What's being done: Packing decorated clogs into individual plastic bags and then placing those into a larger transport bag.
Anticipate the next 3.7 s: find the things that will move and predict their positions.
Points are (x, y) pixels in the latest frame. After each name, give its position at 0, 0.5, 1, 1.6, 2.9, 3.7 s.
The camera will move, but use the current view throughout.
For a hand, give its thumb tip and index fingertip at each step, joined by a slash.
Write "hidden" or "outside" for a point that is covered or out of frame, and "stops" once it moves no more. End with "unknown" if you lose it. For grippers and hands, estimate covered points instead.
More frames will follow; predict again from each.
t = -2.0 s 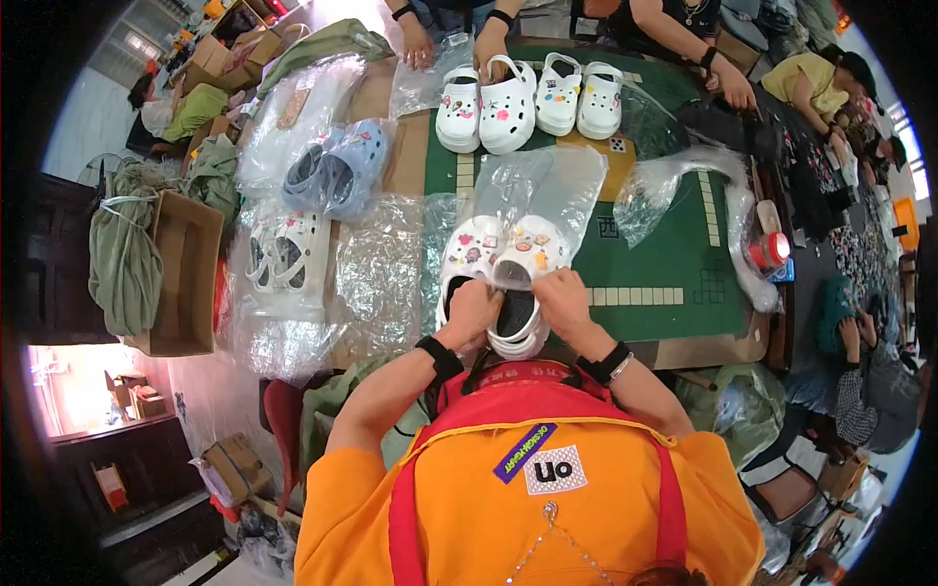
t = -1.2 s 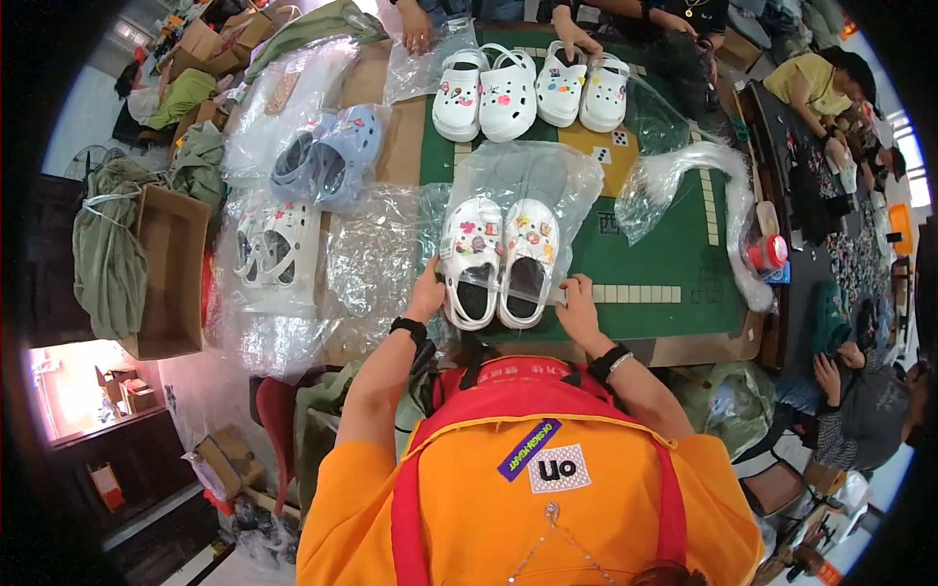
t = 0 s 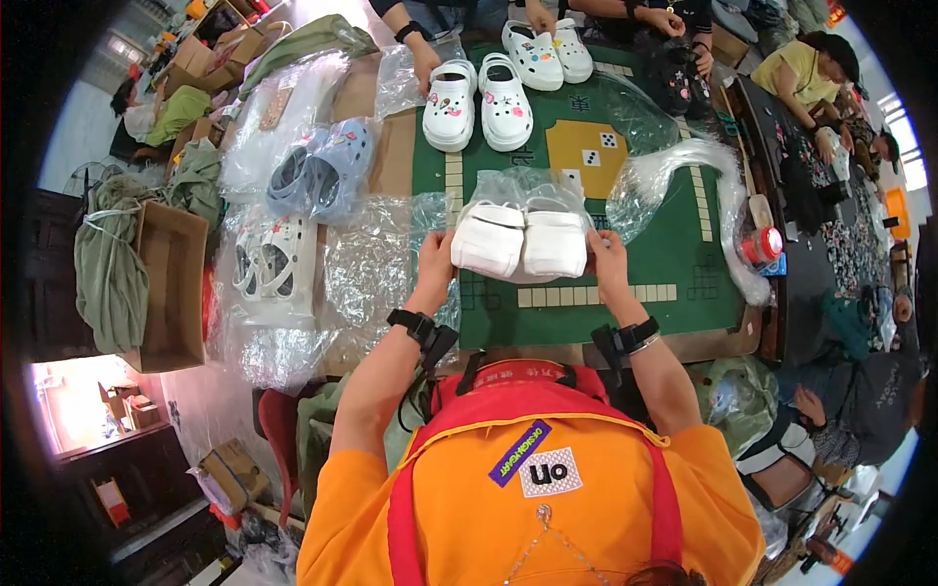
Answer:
pair of white clogs with charms: (520, 239) (537, 208) (557, 195) (544, 233) (523, 293) (518, 267)
frosted plastic zip bag: (523, 223) (539, 211) (544, 201) (521, 237) (520, 309) (507, 281)
left hand: (452, 229)/(453, 237) (463, 213)/(466, 215) (414, 183)/(412, 199) (525, 271)/(549, 207) (525, 315)/(505, 308) (506, 303)/(496, 289)
right hand: (591, 231)/(593, 234) (613, 199)/(609, 204) (663, 168)/(660, 169) (608, 213)/(616, 214) (544, 398)/(546, 386) (580, 220)/(580, 224)

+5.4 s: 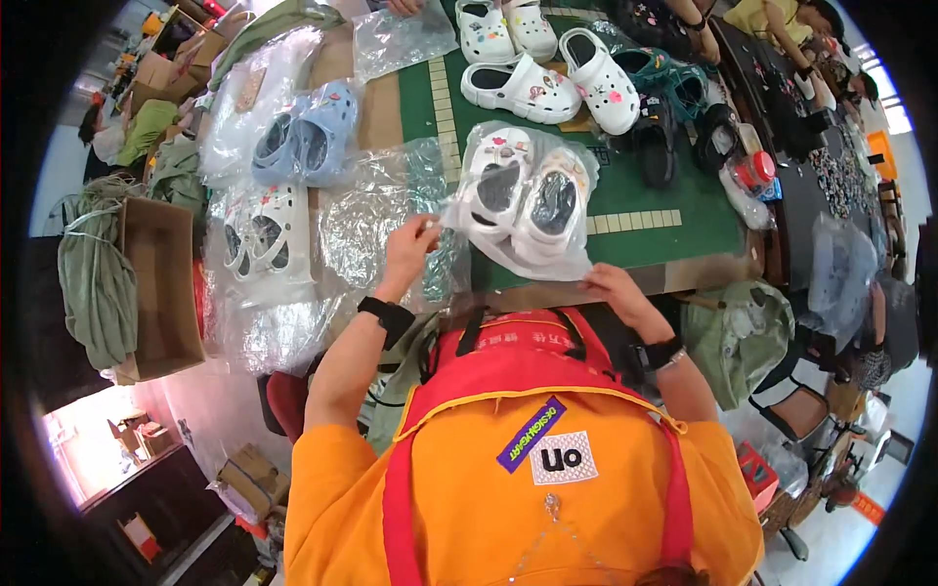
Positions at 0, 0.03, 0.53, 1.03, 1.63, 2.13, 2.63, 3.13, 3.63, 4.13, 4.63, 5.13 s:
pair of white clogs with charms: (525, 190) (525, 187) (546, 254) (547, 257) (531, 259) (520, 259) (475, 280) (354, 534) (288, 530) (380, 491) (425, 452) (412, 431)
frosted plastic zip bag: (523, 202) (524, 199) (555, 234) (548, 238) (505, 243) (507, 255) (465, 306) (325, 523) (280, 533) (371, 494) (404, 449) (407, 427)
large green woven sack: (388, 388) (388, 388) (388, 388) (388, 388) (388, 388) (388, 388) (388, 388) (388, 388) (394, 409) (394, 423) (397, 426) (381, 420)
left hand: (435, 228)/(435, 219) (433, 223)/(432, 216) (453, 202)/(453, 194) (429, 235)/(429, 230) (542, 263)/(552, 212) (499, 242)/(497, 233) (479, 302)/(476, 276) (293, 511)/(282, 498) (268, 554)/(264, 544) (353, 519)/(350, 511) (381, 464)/(370, 458) (441, 408)/(418, 390)
right hand: (589, 277)/(584, 281) (600, 271)/(593, 274) (683, 193)/(677, 200) (671, 186)/(662, 189) (591, 256)/(587, 242) (606, 223)/(611, 224) (566, 205)/(569, 191) (361, 294)/(354, 284) (412, 398)/(377, 375) (502, 453)/(503, 464) (505, 443)/(505, 456) (473, 437)/(469, 446)

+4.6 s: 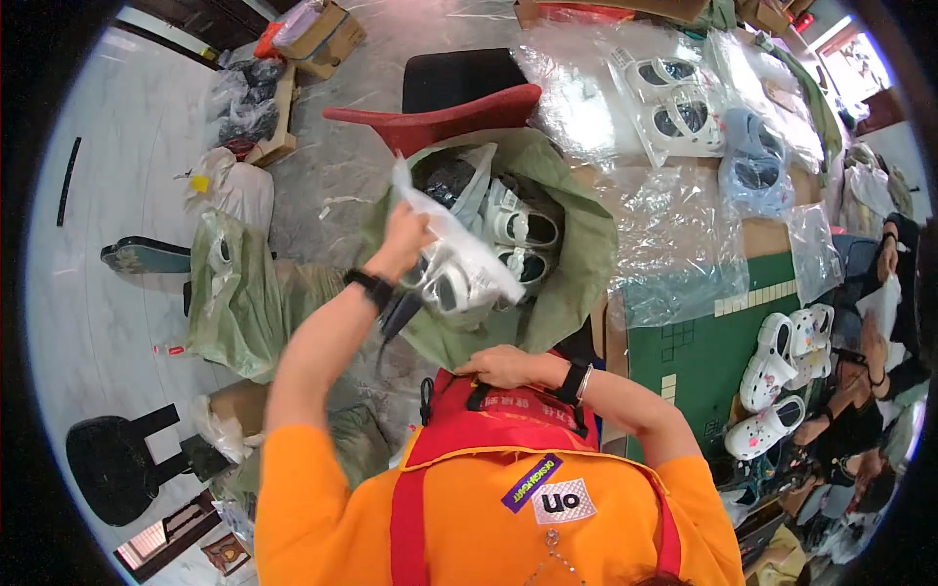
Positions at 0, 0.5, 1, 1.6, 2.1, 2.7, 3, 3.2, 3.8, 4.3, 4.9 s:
pair of white clogs with charms: (454, 278) (457, 249) (525, 269) hidden hidden hidden hidden hidden hidden hidden hidden
frosted plastic zip bag: (456, 252) (462, 243) (525, 269) hidden hidden hidden hidden hidden hidden hidden hidden
white clog with pink flower charm: (765, 428) (765, 428) (765, 428) (765, 428) (771, 422) (764, 410) (742, 376) (718, 365) (711, 364) (708, 344) (699, 346)
white clog with cartoon charms: (767, 362) (767, 362) (767, 362) (767, 362) (768, 362) (747, 339) (704, 371) (672, 379) (670, 381) (692, 395) (690, 396)
large green woven sack: (491, 246) (503, 226) (610, 268) stops
left hand: (430, 220)/(432, 204) (489, 285)/(504, 256) (597, 231)/(587, 228) (769, 404)/(766, 398) (760, 367)/(776, 344) (744, 358)/(741, 348) (705, 383)/(702, 373) (663, 399)/(666, 389) (683, 364)/(711, 366) (696, 380)/(700, 363) (604, 277)/(630, 276)
right hand: (481, 375)/(458, 372) (485, 338)/(467, 331) (642, 340)/(646, 319) (764, 437)/(768, 430) (758, 417)/(772, 410) (759, 421)/(767, 419) (734, 402)/(739, 395) (716, 394)/(718, 384) (643, 431)/(647, 429) (699, 428)/(701, 420) (694, 432)/(696, 424)

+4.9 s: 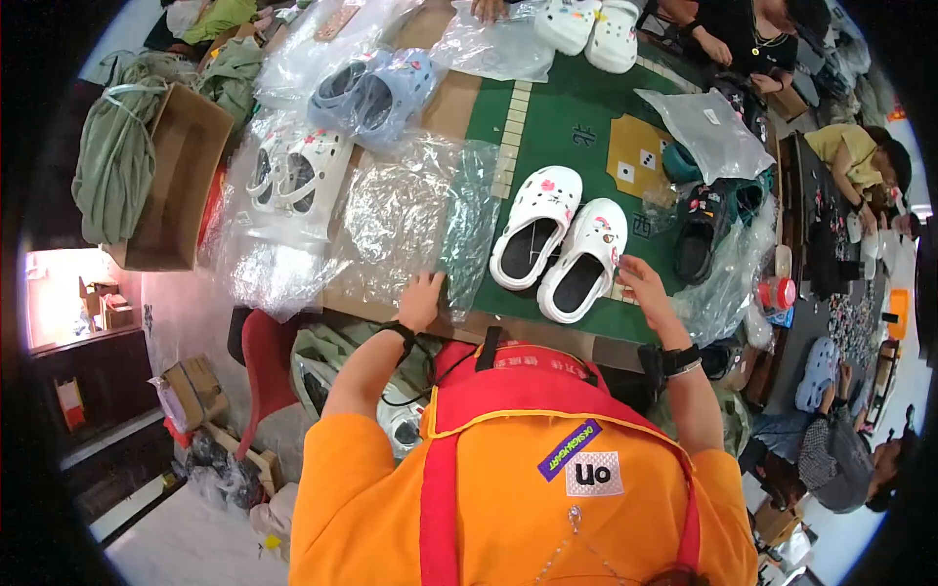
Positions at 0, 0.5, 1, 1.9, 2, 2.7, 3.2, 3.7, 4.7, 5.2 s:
clear plastic bag: (415, 220) (425, 202) (477, 193) (603, 219) (600, 207) (524, 150) (528, 113) (567, 163) (594, 171) (690, 140)
left hand: (433, 302)/(442, 275) (437, 234)/(436, 229) (503, 206)/(509, 186) (577, 174)/(562, 172) (558, 155)/(548, 154) (431, 85)/(439, 86) (439, 59)/(445, 67) (428, 74)/(442, 74) (622, 182)/(606, 125) (621, 115)/(665, 89)
right hand: (624, 273)/(622, 261) (586, 263)/(586, 242) (544, 211)/(544, 194) (712, 174)/(687, 130) (701, 169)/(678, 133) (593, 237)/(565, 234) (638, 213)/(633, 209) (688, 194)/(682, 183) (640, 196)/(648, 186) (741, 253)/(792, 238)

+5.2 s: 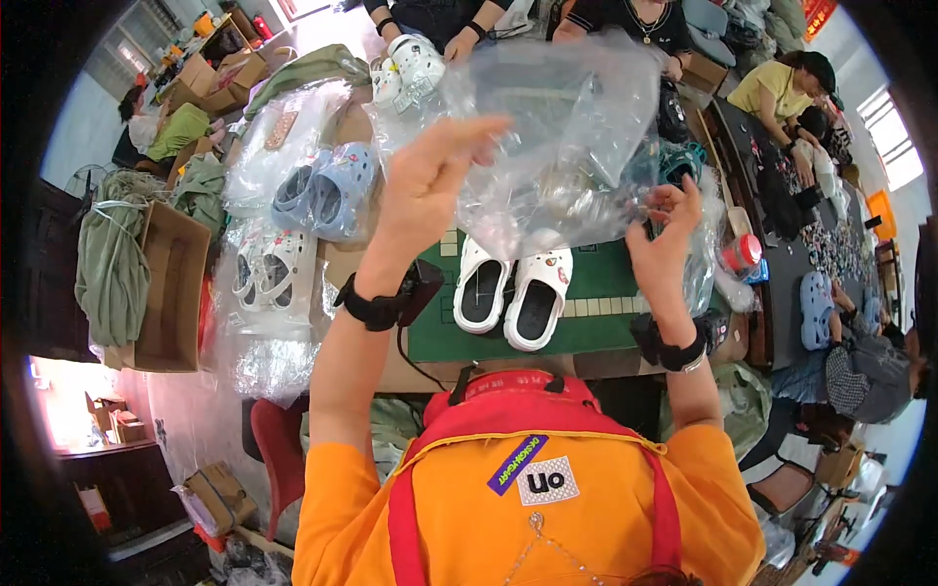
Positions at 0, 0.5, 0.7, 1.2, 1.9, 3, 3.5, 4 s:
white clog with pink flower charm: (484, 275) (484, 275) (484, 275) (484, 275) (485, 270) (562, 260) (463, 267) (443, 278)
white clog with cartoon charms: (538, 292) (538, 292) (538, 292) (538, 292) (537, 288) (545, 333) (525, 304) (499, 284)
clear plastic bag: (557, 146) (491, 234) (481, 224) (558, 136) (583, 183) (602, 206) (562, 238) (488, 261)
left hand: (461, 154)/(481, 119) (451, 217)/(467, 207) (419, 196)/(443, 167) (459, 179)/(475, 158) (528, 299)/(501, 277) (509, 311)/(523, 295) (494, 296)/(486, 279) (459, 289)/(453, 280)
right hand: (641, 220)/(682, 183) (575, 213)/(561, 202) (576, 200)/(559, 183) (660, 170)/(656, 158) (634, 195)/(631, 162) (637, 269)/(615, 222) (567, 313)/(523, 276) (536, 364)/(491, 374)

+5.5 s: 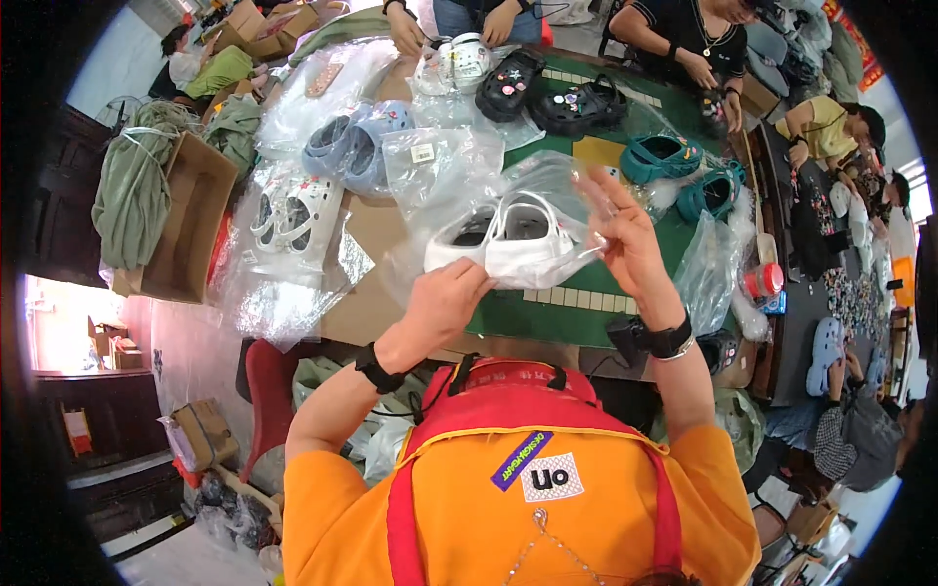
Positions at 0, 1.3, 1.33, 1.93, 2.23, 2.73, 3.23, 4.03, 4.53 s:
white clog with pink flower charm: (462, 242) (431, 349) (428, 359) (385, 421) (275, 450) (308, 470) (332, 395) hidden hidden
white clog with cartoon charms: (528, 239) hidden hidden (425, 420) (315, 460) (352, 473) (366, 402) hidden hidden
clear plastic bag: (498, 234) (527, 342) (525, 353) (376, 449) (300, 460) (338, 482) (349, 403) hidden hidden
large green woven sack: (352, 410) (352, 410) (352, 410) (352, 410) (370, 413) (351, 409) (352, 411) hidden hidden
black clog with charms: (714, 353) (714, 353) (714, 353) (714, 353) (714, 353) (714, 353) (714, 353) (697, 353) (770, 294)
left hand: (487, 289)/(484, 281) (529, 386)/(496, 289) (529, 396)/(500, 302) (411, 521)/(405, 502) (323, 499)/(308, 470) (338, 502)/(336, 480) (367, 432)/(369, 424) (362, 342)/(363, 328) (436, 310)/(438, 296)
right hand: (601, 225)/(590, 169) (542, 361)/(530, 353) (534, 362)/(521, 352) (342, 514)/(312, 490) (362, 410)/(370, 376) (420, 423)/(397, 401) (377, 414)/(361, 385) (682, 367)/(673, 371) (757, 320)/(749, 320)

